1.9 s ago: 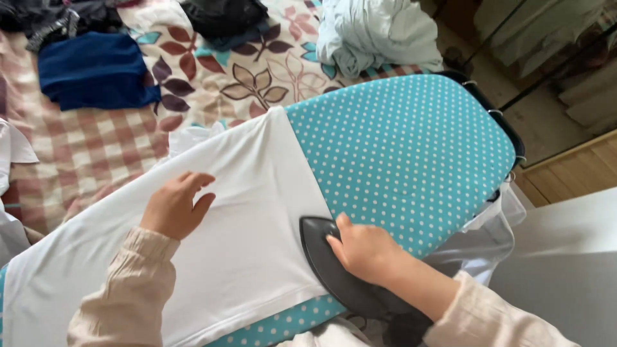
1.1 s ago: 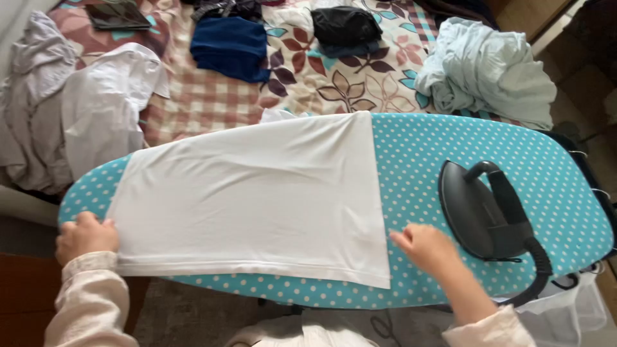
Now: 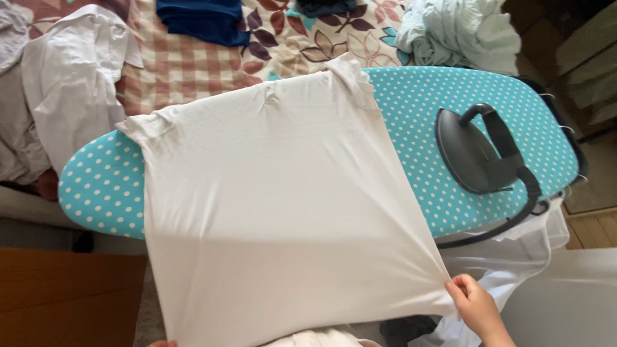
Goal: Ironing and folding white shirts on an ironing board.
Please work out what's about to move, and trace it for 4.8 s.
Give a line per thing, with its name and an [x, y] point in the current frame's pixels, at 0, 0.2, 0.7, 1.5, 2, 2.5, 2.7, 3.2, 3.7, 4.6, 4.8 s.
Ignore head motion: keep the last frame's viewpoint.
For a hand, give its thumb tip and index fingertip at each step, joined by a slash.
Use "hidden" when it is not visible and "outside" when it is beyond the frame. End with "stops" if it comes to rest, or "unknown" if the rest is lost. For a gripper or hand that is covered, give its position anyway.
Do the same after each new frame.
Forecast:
dark grey steam iron: [478, 152] [478, 152] [478, 152] [377, 197] [197, 170] [253, 169] [342, 156] [354, 168] [182, 183] [396, 201] [437, 191]
white short-sleeved polo shirt: [284, 207] [291, 200] [273, 189] [257, 172] [252, 163] [267, 178] [265, 177] [264, 180] [252, 168] [261, 177] [268, 179]
left hand: [173, 318]/[168, 323] [183, 309]/[178, 308] [136, 227]/[127, 239] [139, 202]/[131, 208] [123, 204]/[121, 201] [153, 163]/[136, 170] [152, 165]/[137, 170] [150, 164]/[130, 170] [111, 165]/[88, 165] [137, 201]/[129, 201] [135, 204]/[127, 209]
right hand: [448, 283]/[451, 285] [445, 282]/[451, 282] [493, 140]/[518, 132] [374, 162]/[388, 153] [187, 136]/[208, 133] [241, 136]/[255, 132] [337, 114]/[351, 113] [346, 123]/[360, 126] [161, 156]/[179, 147] [385, 168]/[399, 163] [434, 153]/[449, 148]

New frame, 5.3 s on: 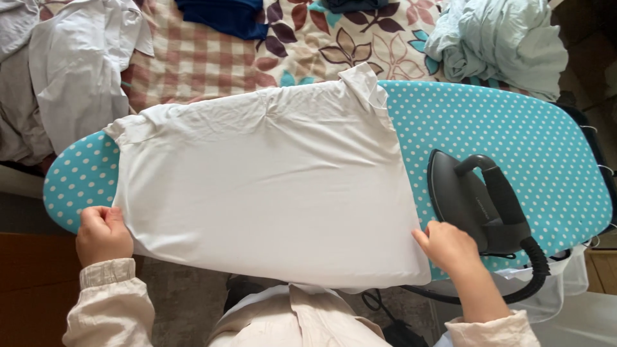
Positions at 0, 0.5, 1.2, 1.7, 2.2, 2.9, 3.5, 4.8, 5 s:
dark grey steam iron: [476, 206] [476, 206] [476, 206] [480, 208] [455, 211] [196, 232] [189, 171] [115, 219] [131, 231]
white short-sleeved polo shirt: [270, 188] [279, 206] [280, 214] [277, 217] [280, 219] [272, 197] [249, 218] [244, 223] [244, 223]
left hand: [119, 209]/[114, 218] [128, 287]/[121, 289] [121, 232]/[112, 225] [93, 253]/[83, 253] [100, 203]/[105, 208] [102, 195]/[86, 199] [66, 204]/[62, 200] outside/[2, 245] outside
right hand: [415, 230]/[429, 236] [447, 302]/[453, 305] [434, 269]/[440, 267] [485, 178]/[508, 183] [450, 177]/[477, 167] [165, 245]/[179, 221] [144, 168]/[160, 149] [23, 233]/[36, 207] [44, 252]/[53, 220]

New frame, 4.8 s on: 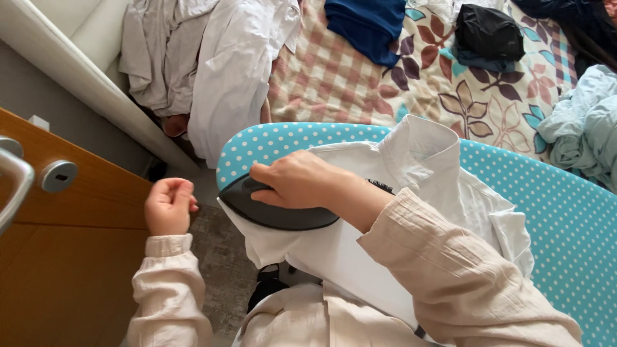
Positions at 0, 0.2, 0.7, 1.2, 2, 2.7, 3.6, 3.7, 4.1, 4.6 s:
dark grey steam iron: [281, 200] [291, 217] [473, 318] [482, 330] [432, 299] [432, 299] [448, 244] [453, 233] [502, 277] [568, 343]
white short-sleeved polo shirt: [371, 246] [371, 246] [371, 246] [385, 266] [396, 271] [360, 254] [369, 260] [368, 260] [377, 264] [372, 257]
left hand: [193, 183]/[192, 186] [168, 177]/[167, 179] [336, 129]/[332, 116] [523, 236]/[518, 229] [536, 232]/[550, 234] [454, 190]/[449, 175] [429, 165]/[437, 155] [427, 160]/[433, 151] [420, 157]/[426, 146] [415, 159]/[422, 146]
right hand: [259, 198]/[268, 179] [273, 221]/[282, 196] [488, 322]/[503, 301] [534, 336]/[545, 315] [556, 326]/[550, 308] [550, 325]/[550, 316] [500, 221]/[511, 221] [506, 207]/[517, 208] [557, 244]/[566, 250] outside

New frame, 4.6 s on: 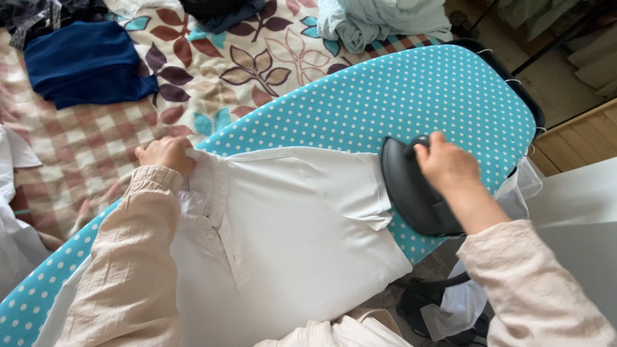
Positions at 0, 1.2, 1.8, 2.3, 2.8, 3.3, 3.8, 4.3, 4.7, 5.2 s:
dark grey steam iron: [422, 188] [441, 182] [441, 182] [400, 176] [350, 169] [393, 180] [448, 172] stops
white short-sleeved polo shirt: [255, 265] [263, 273] [267, 271] [261, 272] [258, 271] [263, 276] [239, 288] [256, 268] [283, 252] [275, 260]
left hand: [189, 170]/[188, 152] [280, 161]/[272, 158] [278, 161]/[270, 161] [279, 166]/[269, 165] [274, 165]/[266, 165] [274, 166]/[265, 165] [107, 249]/[98, 240] outside outside [181, 172]/[164, 182]
right hand: [418, 148]/[436, 146] [362, 163]/[359, 154] [441, 147]/[464, 131] [399, 162]/[403, 143] [334, 160]/[331, 142] [377, 169]/[382, 153] [421, 146]/[443, 110] [239, 162]/[240, 132] [345, 142]/[348, 129] [213, 173]/[229, 165]

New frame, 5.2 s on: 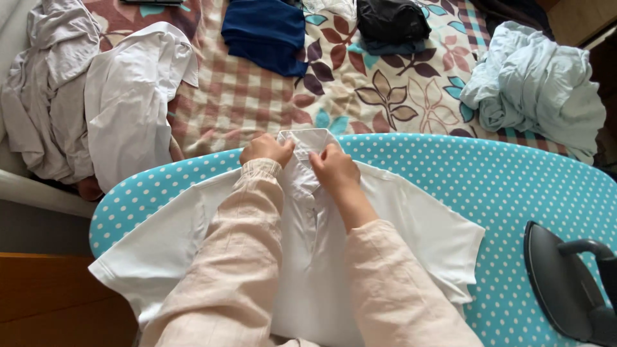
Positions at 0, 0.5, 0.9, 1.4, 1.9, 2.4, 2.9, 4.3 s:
white short-sleeved polo shirt: [310, 255] [312, 263] [316, 271] [326, 272] [310, 275] [308, 267] [307, 255] outside
left hand: [289, 139]/[270, 140] [268, 240]/[276, 231] [273, 252]/[274, 241] [279, 236]/[280, 245] [263, 223]/[270, 231] [287, 252]/[290, 245] [301, 252]/[302, 223] outside
right hand: [314, 154]/[327, 155] [384, 214]/[378, 206] [401, 253]/[397, 244] [411, 237]/[407, 229] [369, 244]/[373, 235] [330, 205]/[329, 198] [325, 236]/[327, 227] outside

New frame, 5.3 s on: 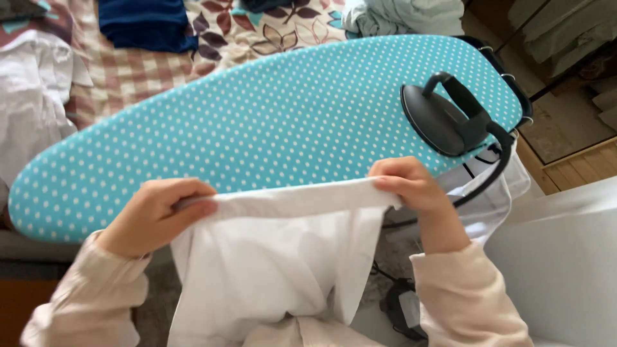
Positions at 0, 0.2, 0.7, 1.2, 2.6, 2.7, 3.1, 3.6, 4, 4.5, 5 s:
dark grey steam iron: [446, 116] [446, 116] [446, 116] [442, 129] [266, 173] [262, 173] [249, 180] [181, 192] [266, 173] [361, 124] [362, 118]
white short-sleeved polo shirt: [275, 251] [267, 213] [266, 207] [261, 198] [238, 217] [236, 217] [224, 222] [221, 222] [221, 222] [252, 206] [242, 210]
left hand: [213, 209]/[212, 202] [223, 175]/[221, 169] [222, 198]/[231, 170] [283, 214]/[281, 181] [180, 192]/[166, 192] [176, 194]/[164, 197] [163, 198]/[154, 205] [76, 225]/[72, 226] [100, 208]/[97, 209] [257, 177]/[250, 177] [259, 212]/[254, 212]
right hand: [380, 181]/[381, 191] [334, 159]/[339, 166] [322, 174]/[327, 169] [404, 119]/[428, 95] [249, 168]/[250, 154] [247, 168]/[247, 154] [239, 177]/[231, 160] [165, 191]/[164, 174] [255, 172]/[250, 157] [358, 117]/[350, 92] [307, 208]/[302, 207]

